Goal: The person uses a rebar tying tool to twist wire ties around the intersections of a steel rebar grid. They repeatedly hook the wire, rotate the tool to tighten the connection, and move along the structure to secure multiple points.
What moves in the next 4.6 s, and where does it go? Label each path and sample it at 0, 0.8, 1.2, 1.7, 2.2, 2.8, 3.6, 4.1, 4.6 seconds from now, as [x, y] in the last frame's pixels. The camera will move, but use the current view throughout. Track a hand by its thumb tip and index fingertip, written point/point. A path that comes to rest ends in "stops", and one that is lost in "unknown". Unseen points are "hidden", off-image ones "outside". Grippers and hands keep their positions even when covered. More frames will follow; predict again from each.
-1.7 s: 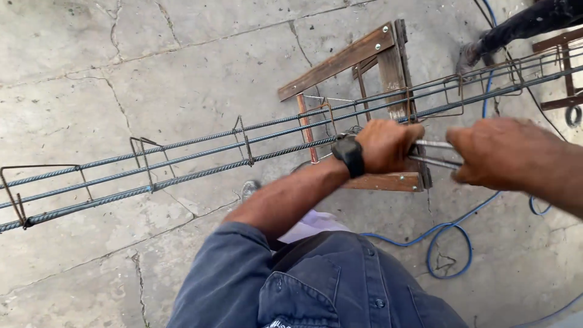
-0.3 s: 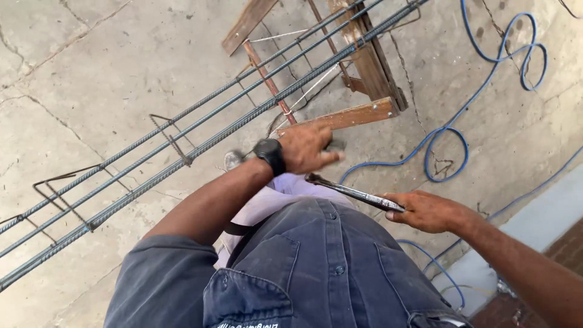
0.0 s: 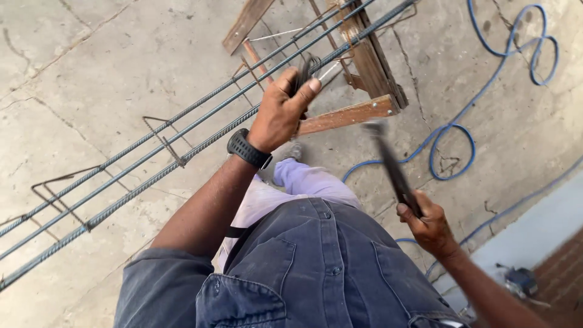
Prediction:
long steel tying pincers: [394, 171] [396, 98] [419, 87] [420, 91] [419, 34] [373, 36] [376, 36] outside [415, 40]
coiled bundle of black tie wire: [303, 77] [360, 86] [374, 101] [334, 148] [307, 147] hidden hidden hidden hidden
left hand: [319, 85]/[317, 89] [371, 63]/[372, 66] [379, 74]/[377, 73] [377, 137]/[358, 144] [310, 132]/[303, 130] [350, 65]/[340, 57] [348, 55]/[343, 50] [350, 56]/[344, 55] [350, 56]/[345, 58]
right hand: [394, 205]/[400, 209] [382, 106]/[380, 110] [410, 100]/[406, 102] [418, 105]/[419, 105] [399, 41]/[390, 26] [357, 46]/[351, 41] [363, 42]/[352, 38] outside [409, 37]/[406, 37]

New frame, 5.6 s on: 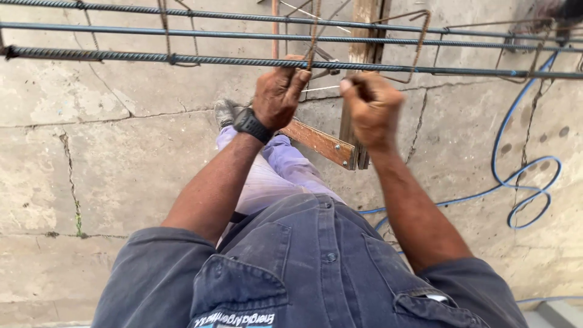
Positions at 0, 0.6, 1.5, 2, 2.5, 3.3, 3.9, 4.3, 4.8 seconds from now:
long steel tying pincers: [355, 84] [334, 56] [331, 57] [333, 55] [336, 54] [324, 66] [324, 75] [324, 73] [333, 59]
left hand: [305, 73]/[304, 68] [305, 72]/[306, 60] [305, 76]/[305, 51] [302, 71]/[301, 68] [305, 68]/[304, 58] [304, 68]/[302, 63] [308, 75]/[299, 69] stops
right hand: [347, 78]/[348, 77] [321, 33]/[339, 42] [305, 63]/[312, 61] [301, 61]/[314, 65] [320, 31]/[337, 42] [318, 81]/[321, 92] [309, 68]/[311, 69] [315, 93]/[320, 80] [305, 55]/[318, 69]

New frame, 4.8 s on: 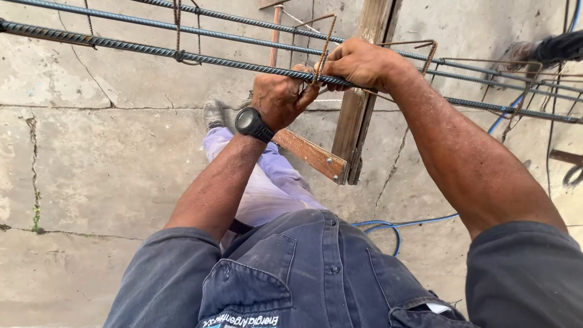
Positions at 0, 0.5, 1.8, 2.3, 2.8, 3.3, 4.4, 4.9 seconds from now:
long steel tying pincers: [342, 77] [352, 77] [344, 100] [344, 87] [333, 89] [333, 91] [335, 89] [447, 178]
coiled bundle of black tie wire: hidden hidden hidden hidden hidden [312, 129] [316, 170] [321, 168]
left hand: [318, 80]/[306, 79] [318, 80]/[312, 79] [307, 88]/[309, 83] [308, 91]/[314, 73] [310, 98]/[311, 80] [328, 124]/[322, 126] [347, 141]/[337, 122] [359, 122]/[341, 116]
right hand: [314, 69]/[325, 85] [334, 68]/[334, 76] [317, 97]/[327, 94] [321, 99]/[328, 88] [307, 91]/[331, 91] [306, 91]/[323, 92] [331, 83]/[339, 80] [487, 177]/[475, 159]

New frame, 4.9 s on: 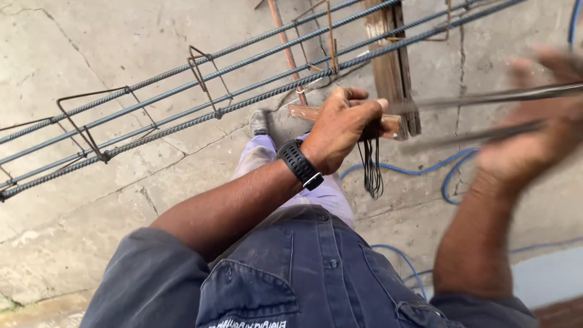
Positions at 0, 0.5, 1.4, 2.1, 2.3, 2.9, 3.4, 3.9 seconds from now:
long steel tying pincers: [510, 114] [362, 184] [338, 146] [337, 139] [338, 141] [342, 136] [342, 152] [344, 130]
coiled bundle of black tie wire: [371, 155] [385, 152] [383, 142] [381, 145] [373, 146] [368, 143] [368, 149] [342, 130]
left hand: [388, 101]/[370, 96] [394, 102]/[374, 95] [390, 106]/[372, 95] [390, 109]/[374, 97] [387, 115]/[370, 104] [373, 110]/[357, 125] [354, 107]/[343, 135] [376, 121]/[350, 118]
right hand: [558, 98]/[539, 78] [354, 206]/[357, 217] [337, 178]/[337, 172] [336, 180]/[337, 169] [334, 182]/[339, 173] [342, 175]/[349, 174] [336, 211]/[332, 207] [345, 174]/[351, 176]

